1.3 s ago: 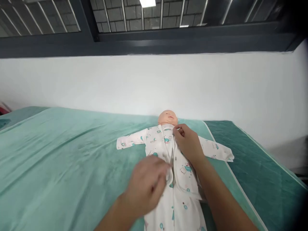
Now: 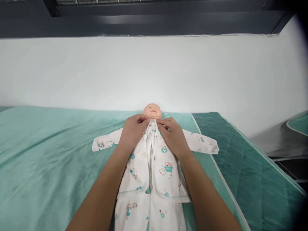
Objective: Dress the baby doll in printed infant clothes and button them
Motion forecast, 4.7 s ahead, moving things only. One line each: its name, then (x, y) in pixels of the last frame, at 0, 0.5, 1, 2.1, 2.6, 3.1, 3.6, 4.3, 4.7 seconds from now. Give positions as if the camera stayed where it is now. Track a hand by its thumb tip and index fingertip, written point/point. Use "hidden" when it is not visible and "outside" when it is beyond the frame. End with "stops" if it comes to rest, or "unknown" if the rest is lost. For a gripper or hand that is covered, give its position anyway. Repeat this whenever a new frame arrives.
left hand: (150, 120)/(152, 121) (150, 121)/(152, 120) (151, 121)/(153, 120) (150, 128)/(153, 117) (151, 127)/(152, 119) (151, 126)/(154, 123) (146, 124)/(155, 123) stops
right hand: (159, 124)/(155, 122) (156, 127)/(151, 122) (156, 127)/(151, 122) (155, 130)/(152, 125) (157, 126)/(153, 124) stops

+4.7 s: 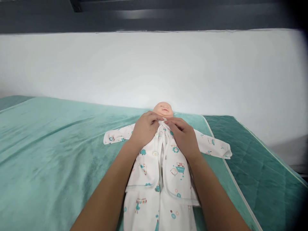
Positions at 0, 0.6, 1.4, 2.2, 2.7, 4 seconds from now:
left hand: (157, 121)/(165, 121) (155, 120)/(163, 123) (157, 138)/(159, 138) (161, 138)/(164, 138) (162, 138)/(164, 137) (162, 138)/(163, 132)
right hand: (170, 122)/(164, 122) (168, 124)/(164, 122) (163, 140)/(169, 143) (169, 143)/(168, 143) (169, 140)/(166, 136) (163, 147)/(162, 136)

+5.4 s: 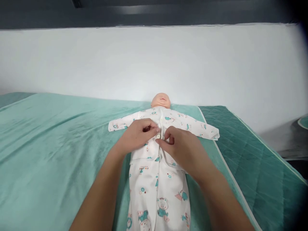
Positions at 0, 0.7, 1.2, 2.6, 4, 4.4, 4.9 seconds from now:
left hand: (158, 130)/(156, 136) (162, 133)/(156, 138) (160, 131)/(156, 137) (161, 134)/(156, 140) (151, 125)/(150, 130) (139, 115)/(143, 116) (117, 134)/(119, 121)
right hand: (160, 140)/(170, 143) (164, 131)/(166, 135) (162, 132)/(163, 135) (162, 129)/(162, 134) (168, 127)/(169, 130) (182, 120)/(179, 115) (183, 134)/(180, 124)

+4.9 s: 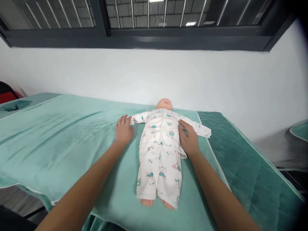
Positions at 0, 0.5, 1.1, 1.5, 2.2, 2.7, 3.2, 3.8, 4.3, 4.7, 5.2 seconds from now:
left hand: (129, 127)/(130, 117) (124, 125)/(121, 116) (119, 123)/(120, 118) (117, 123)/(117, 117) (118, 125)/(120, 117) (119, 125)/(122, 121) stops
right hand: (180, 128)/(178, 121) (192, 144)/(194, 130) (202, 137)/(204, 130) (202, 132)/(203, 123) (204, 134)/(202, 130) (194, 152)/(192, 143) (161, 196)/(157, 192) (175, 213)/(174, 195) (178, 198)/(175, 192) (181, 216)/(176, 204) (171, 212)/(169, 196)

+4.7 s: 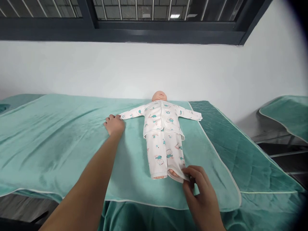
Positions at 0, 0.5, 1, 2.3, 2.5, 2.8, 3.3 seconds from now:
right hand: (187, 180)/(182, 173) (179, 179)/(176, 168) (182, 179)/(176, 176) (181, 140)/(180, 131) (180, 136)/(178, 134) (173, 134)/(172, 130) (163, 129)/(160, 132)

